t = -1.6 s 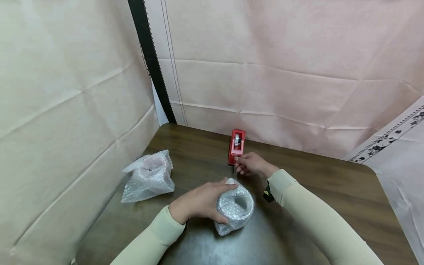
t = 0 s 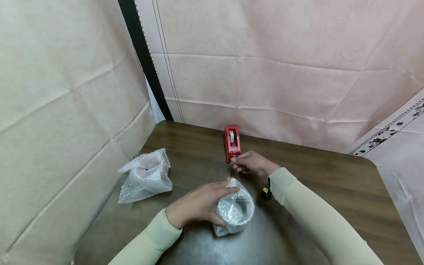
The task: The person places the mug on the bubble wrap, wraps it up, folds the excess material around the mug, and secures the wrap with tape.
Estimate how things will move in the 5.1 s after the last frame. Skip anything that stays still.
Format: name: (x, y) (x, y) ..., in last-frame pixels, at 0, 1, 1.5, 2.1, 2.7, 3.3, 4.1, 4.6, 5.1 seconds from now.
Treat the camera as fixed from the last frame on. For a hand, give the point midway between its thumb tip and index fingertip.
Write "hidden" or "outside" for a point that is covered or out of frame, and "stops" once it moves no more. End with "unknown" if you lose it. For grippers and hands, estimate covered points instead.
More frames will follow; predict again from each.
bubble-wrapped pale green mug: (234, 208) (233, 211) (232, 211) (231, 205) (201, 162) (191, 148) (203, 157) (234, 178) (267, 184)
left hand: (231, 207) (228, 211) (226, 211) (226, 202) (199, 157) (188, 140) (200, 153) (231, 174) (264, 180)
right hand: (231, 164) (231, 190) (229, 179) (236, 185) (264, 197) (267, 198) (267, 198) (266, 192) (272, 185)

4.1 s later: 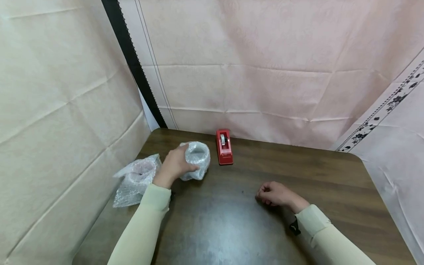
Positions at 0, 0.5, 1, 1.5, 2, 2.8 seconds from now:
bubble-wrapped pale green mug: (195, 160) (224, 177) (256, 182) (272, 180) (266, 180) (265, 180)
bubble-wrapped pink mug: (137, 180) (137, 180) (137, 180) (137, 180) (137, 180) (153, 177)
left hand: (192, 156) (221, 174) (253, 178) (269, 176) (216, 159) (152, 172)
right hand: (257, 196) (256, 190) (261, 183) (275, 180) (276, 179) (274, 184)

